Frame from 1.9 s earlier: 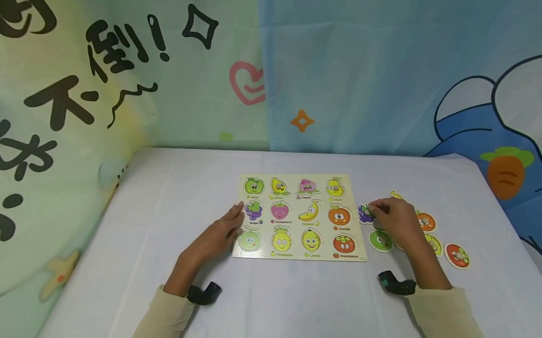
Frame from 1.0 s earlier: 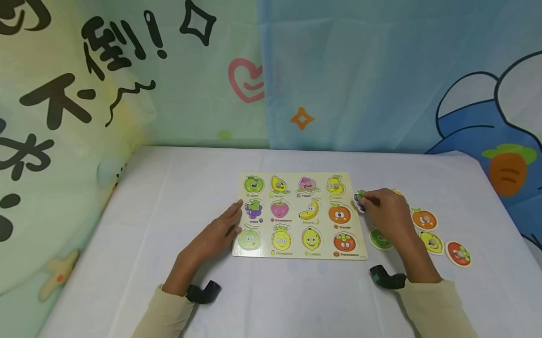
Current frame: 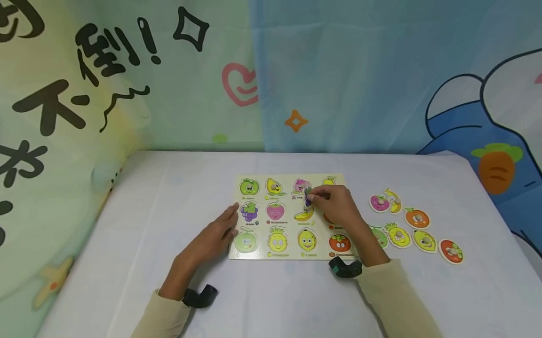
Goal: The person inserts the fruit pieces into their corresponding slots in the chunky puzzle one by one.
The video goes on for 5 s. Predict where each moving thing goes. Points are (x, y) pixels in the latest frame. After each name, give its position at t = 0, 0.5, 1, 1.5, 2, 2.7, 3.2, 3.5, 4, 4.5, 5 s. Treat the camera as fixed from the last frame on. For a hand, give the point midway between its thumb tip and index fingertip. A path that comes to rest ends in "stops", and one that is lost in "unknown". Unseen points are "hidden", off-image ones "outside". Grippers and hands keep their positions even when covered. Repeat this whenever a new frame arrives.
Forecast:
purple grape puzzle piece: (307, 199) (273, 208) (252, 212) stops
right hand: (318, 195) (285, 205) (264, 208) (262, 207) (259, 208) (258, 208) (260, 207) (263, 204) (280, 200) (305, 192) (337, 184)

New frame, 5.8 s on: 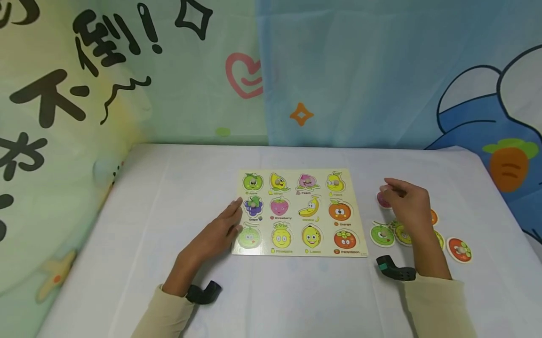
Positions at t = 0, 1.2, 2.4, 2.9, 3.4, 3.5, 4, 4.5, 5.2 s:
pink strawberry puzzle piece: (385, 199) (384, 199) (330, 197) (305, 199) (288, 202) (285, 203) (280, 205) stops
right hand: (391, 182) (391, 196) (338, 194) (314, 196) (299, 200) (295, 202) (291, 202) (288, 203) (287, 204)

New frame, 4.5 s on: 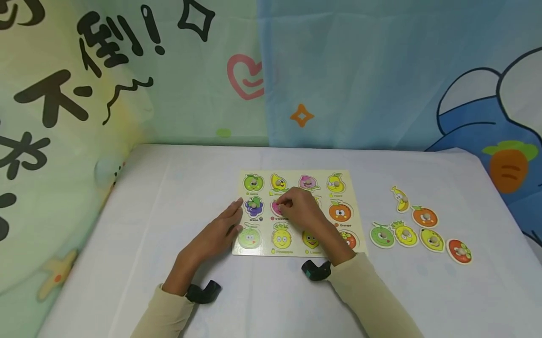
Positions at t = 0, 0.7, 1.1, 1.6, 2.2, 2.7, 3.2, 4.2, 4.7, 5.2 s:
right hand: (288, 203) (287, 204) (288, 204) (289, 204) (298, 203) (320, 193) (350, 190) (408, 188) (411, 194) (403, 198)

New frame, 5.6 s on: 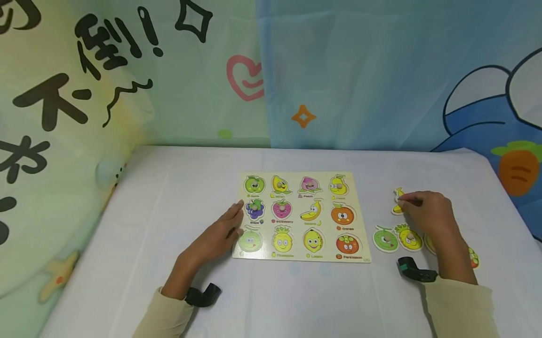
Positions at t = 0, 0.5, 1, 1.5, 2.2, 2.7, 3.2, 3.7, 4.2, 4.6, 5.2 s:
yellow banana puzzle piece: (399, 201) (379, 200) (356, 204) (335, 206) (312, 214) stops
right hand: (404, 200) (384, 199) (363, 202) (341, 204) (321, 211) (320, 212) (319, 211) (319, 210) (321, 209) (327, 203) (361, 194)

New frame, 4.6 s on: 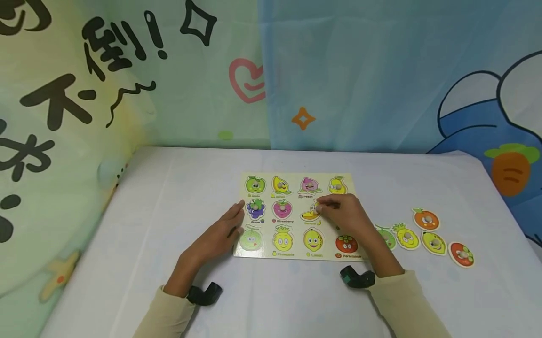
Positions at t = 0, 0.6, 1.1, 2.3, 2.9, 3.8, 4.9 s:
orange fruit puzzle piece: (427, 220) (427, 220) hidden (423, 218) (410, 211) (361, 208) (342, 214)
right hand: (327, 203) (359, 194) (399, 195) (426, 214) (418, 208) (369, 205) (349, 209)

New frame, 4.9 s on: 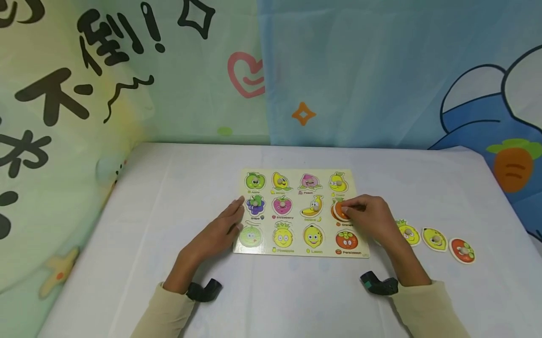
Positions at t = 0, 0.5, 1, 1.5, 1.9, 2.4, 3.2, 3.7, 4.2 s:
green melon puzzle piece: (383, 236) (383, 236) (383, 236) (383, 236) (383, 236) (383, 236) (381, 236) (357, 219) (306, 223)
right hand: (350, 205) (348, 207) (348, 208) (348, 205) (351, 203) (381, 208) (384, 232) (363, 215) (314, 218)

